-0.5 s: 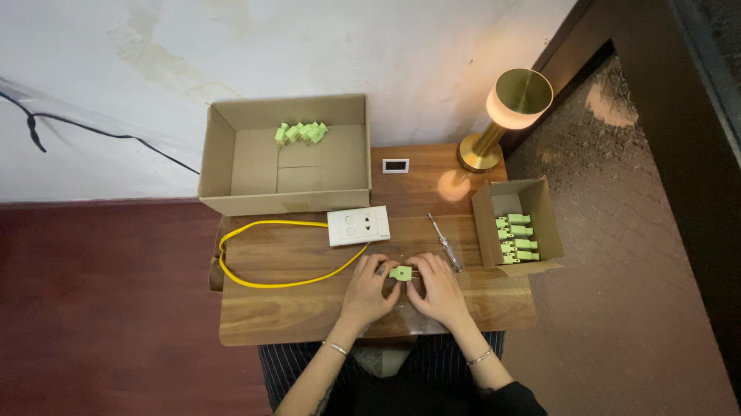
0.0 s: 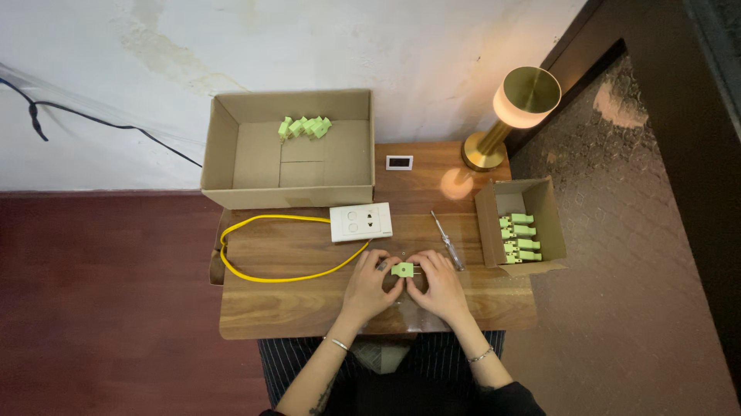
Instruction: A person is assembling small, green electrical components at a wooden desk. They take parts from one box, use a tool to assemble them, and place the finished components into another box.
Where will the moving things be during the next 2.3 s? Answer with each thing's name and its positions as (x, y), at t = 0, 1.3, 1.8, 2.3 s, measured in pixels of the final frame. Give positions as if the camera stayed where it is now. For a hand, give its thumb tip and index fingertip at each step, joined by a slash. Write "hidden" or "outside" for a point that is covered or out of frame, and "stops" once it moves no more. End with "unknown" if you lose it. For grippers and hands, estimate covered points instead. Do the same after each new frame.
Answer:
green plug cover: (403, 269) (414, 246) (414, 248) (411, 243)
right hand: (408, 282)/(407, 262) (422, 255)/(423, 241) (420, 257)/(412, 244) (422, 253)/(414, 237)

